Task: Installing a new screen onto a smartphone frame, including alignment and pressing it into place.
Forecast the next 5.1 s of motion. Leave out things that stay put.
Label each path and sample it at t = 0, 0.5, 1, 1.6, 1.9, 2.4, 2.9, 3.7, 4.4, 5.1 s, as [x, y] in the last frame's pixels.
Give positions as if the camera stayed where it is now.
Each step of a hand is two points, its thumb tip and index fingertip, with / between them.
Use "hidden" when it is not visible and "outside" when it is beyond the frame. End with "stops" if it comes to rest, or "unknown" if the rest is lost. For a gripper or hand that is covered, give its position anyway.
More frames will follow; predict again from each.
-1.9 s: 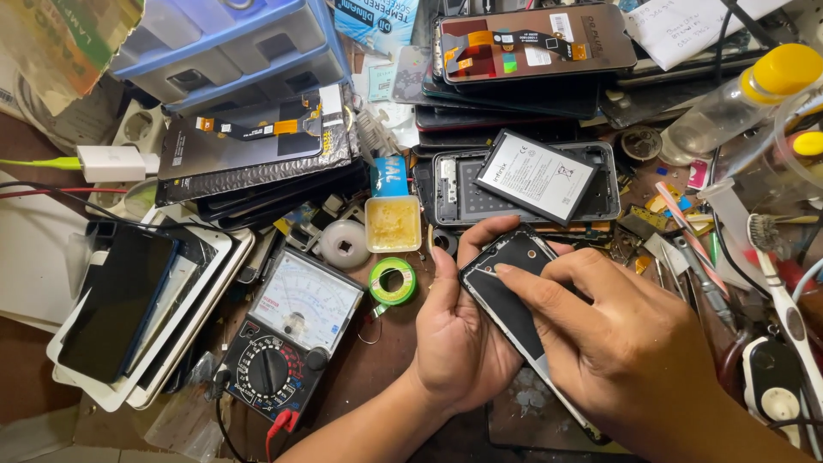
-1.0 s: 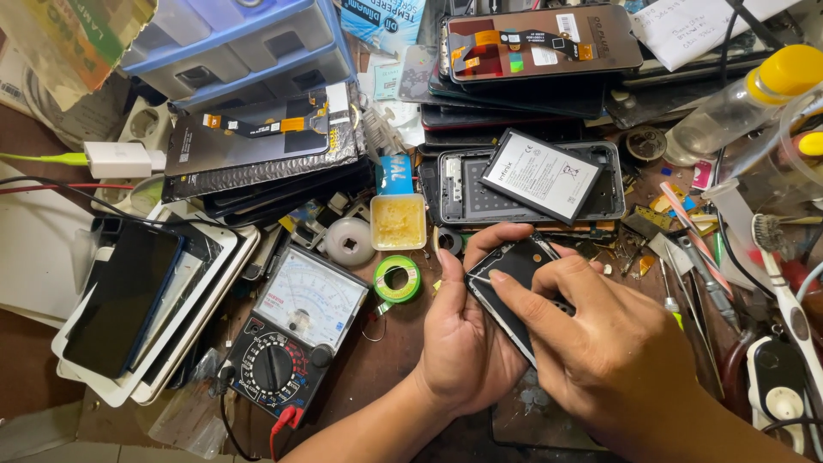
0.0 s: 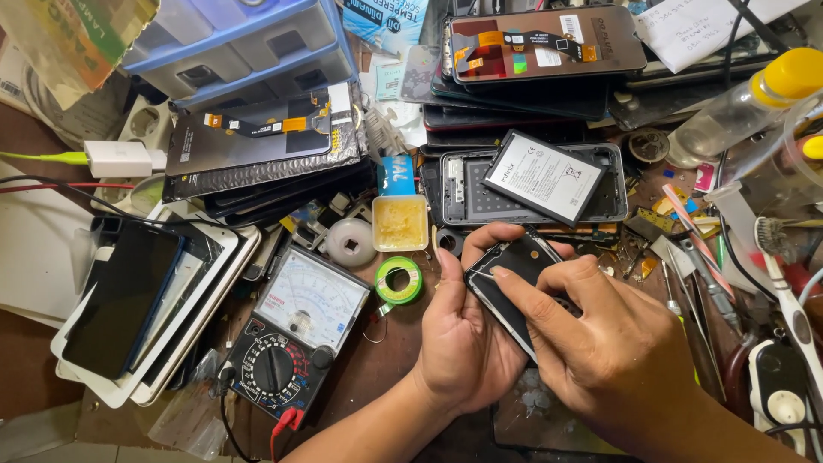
black and silver smartphone frame: [549, 331] [547, 333] [546, 332] [548, 336] [546, 336] [547, 338] [548, 340] [514, 404] [529, 304] [511, 343]
metal tweezers: [563, 304] hidden hidden [560, 309] [558, 307] hidden hidden hidden [612, 243] [705, 286]
left hand: [442, 247]/[515, 236] [443, 248]/[513, 237] [439, 247]/[510, 240] [442, 252]/[514, 243] [441, 250]/[512, 241] [439, 252]/[513, 243] [433, 252]/[516, 242] [482, 255]/[627, 340] [568, 380]/[527, 251] [520, 386]/[533, 327]
right hand: [535, 298]/[498, 276] [549, 301]/[513, 269] [542, 298]/[514, 269] [538, 317]/[500, 282] [531, 310]/[498, 279] [541, 308]/[502, 281] [551, 301]/[518, 280] [568, 317]/[538, 281] [597, 261]/[584, 229] [671, 295]/[680, 231]

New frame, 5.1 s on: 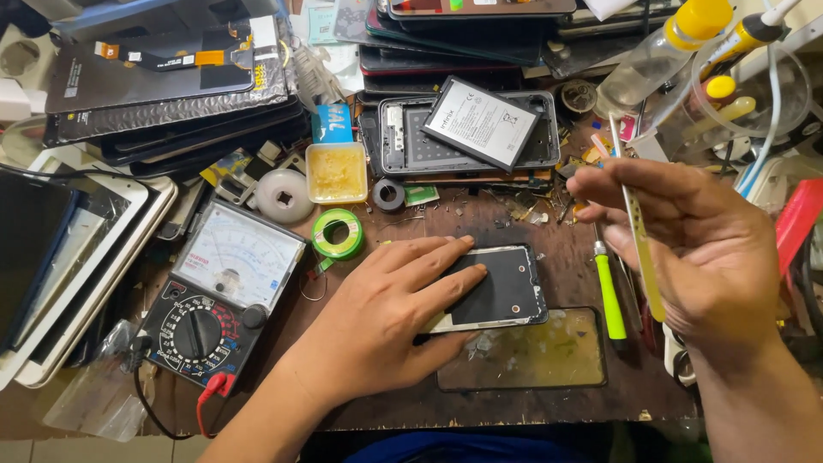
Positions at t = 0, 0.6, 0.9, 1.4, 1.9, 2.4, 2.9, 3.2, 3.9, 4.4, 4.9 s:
metal tweezers: [635, 221] [571, 282] [532, 298] [516, 303] [529, 296] [506, 315] [437, 325] [433, 322] [468, 324] [522, 312] [485, 316]
left hand: [469, 332]/[481, 273] [476, 322]/[470, 287] [482, 313]/[465, 285] [482, 320]/[468, 286] [467, 311]/[472, 291] [474, 367]/[439, 334] [414, 343]/[398, 298] [412, 337]/[396, 298] [419, 330]/[398, 301] stops
right hand: [606, 233]/[614, 170] [535, 270]/[515, 253] [521, 308]/[487, 269] [516, 302]/[477, 278] [521, 293]/[490, 268] [489, 316]/[461, 280] [439, 331]/[403, 293] [435, 332]/[399, 292] [469, 329]/[442, 290] [532, 315]/[498, 275] [484, 312]/[460, 279]

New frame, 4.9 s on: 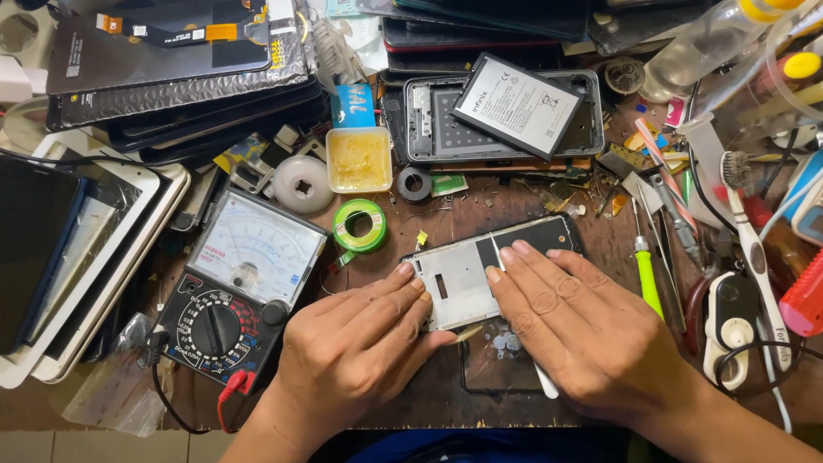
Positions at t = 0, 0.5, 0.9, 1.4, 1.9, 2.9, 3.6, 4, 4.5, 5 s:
metal tweezers: [522, 318] [512, 333] [459, 333] [458, 332] [492, 326] [564, 310] [586, 314] [558, 320] [542, 314] [528, 313]
left hand: [453, 330]/[432, 299] [455, 341]/[433, 305] [452, 351]/[427, 307] [445, 339]/[429, 302] [448, 335]/[430, 306] [450, 332]/[435, 304] [455, 345]/[434, 308] [492, 348]/[469, 280] [500, 328]/[480, 276] [497, 328]/[474, 281]
right hand: [521, 314]/[494, 277] [513, 338]/[477, 293] [457, 338]/[426, 296] [454, 336]/[423, 296] [494, 337]/[463, 292] [557, 309]/[532, 274] [591, 318]/[553, 274] [562, 319]/[521, 285] [542, 312]/[501, 280] [526, 306]/[483, 274]

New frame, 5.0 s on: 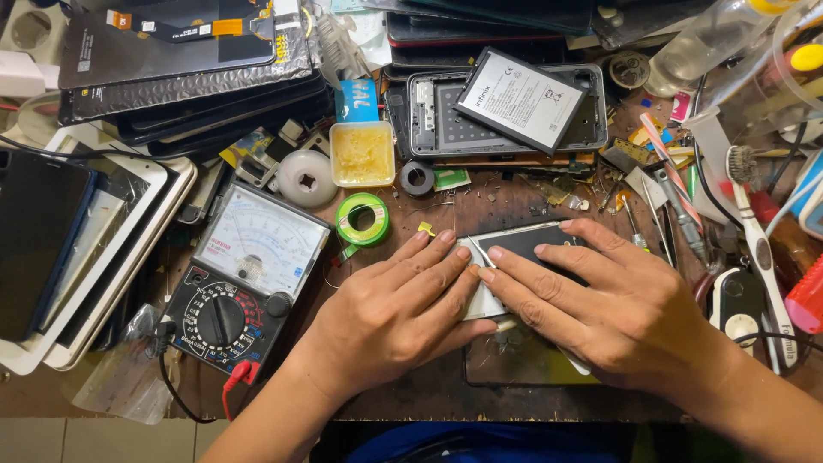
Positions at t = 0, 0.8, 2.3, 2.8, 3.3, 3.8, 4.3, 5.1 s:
metal tweezers: [529, 306] [586, 301] [541, 234] [529, 229] [645, 212] [635, 257] [624, 311] [555, 308]
right hand: [527, 299]/[484, 268] [580, 287]/[542, 259] [510, 257]/[509, 216] [534, 219]/[518, 226] [592, 190]/[594, 195] [611, 196]/[636, 194] [582, 313]/[572, 275] [562, 299]/[526, 283]

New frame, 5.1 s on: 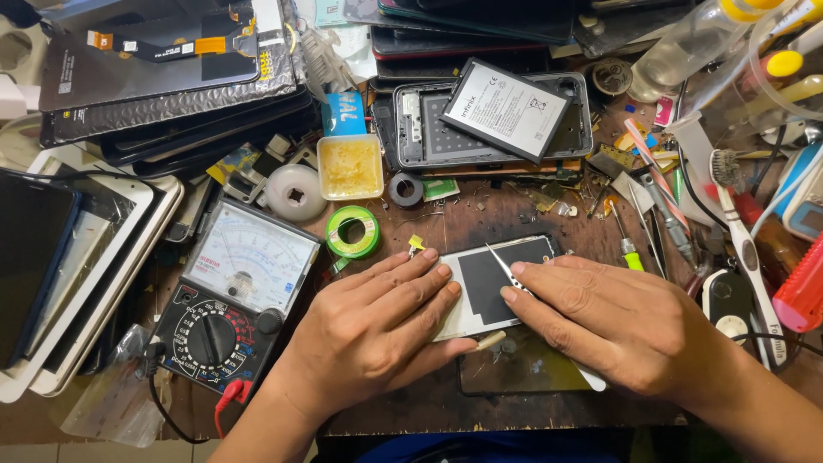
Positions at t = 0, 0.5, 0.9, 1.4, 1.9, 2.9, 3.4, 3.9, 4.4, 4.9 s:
metal tweezers: [544, 316] [550, 320] [550, 319] [585, 312] [563, 319] [574, 321] [575, 324] [641, 262] [648, 266] [633, 269]
left hand: [478, 344]/[458, 288] [476, 344]/[459, 288] [477, 344]/[458, 288] [477, 344]/[460, 289] [477, 345]/[460, 291] [477, 345]/[464, 292] [479, 347]/[466, 294] [480, 348]/[460, 292] [479, 347]/[459, 291] [496, 363]/[481, 295]
right hand: [550, 307]/[514, 292] [552, 315]/[519, 297] [555, 314]/[519, 295] [585, 300]/[551, 282] [560, 313]/[528, 291] [562, 317]/[543, 291] [571, 319]/[541, 293] [605, 258]/[587, 239] [612, 261]/[600, 244] [604, 268]/[576, 237]

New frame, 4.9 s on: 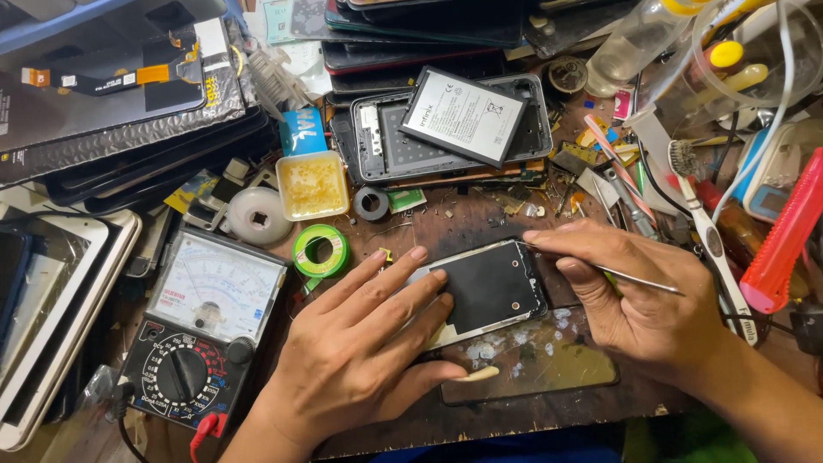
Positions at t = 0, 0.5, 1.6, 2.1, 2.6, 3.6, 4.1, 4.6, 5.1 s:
metal tweezers: [599, 266] [600, 242] [590, 205] [610, 222] [606, 221] [574, 234] [549, 328] [532, 323] [540, 320]
left hand: [470, 372]/[452, 304] [463, 352]/[464, 300] stops
right hand: [571, 267]/[542, 237] [568, 232]/[535, 225] [560, 201]/[542, 221] [578, 213]/[558, 218] [574, 215]/[561, 218] [541, 229]/[518, 237] [558, 332]/[512, 299] [511, 320]/[494, 290] [518, 315]/[504, 286]

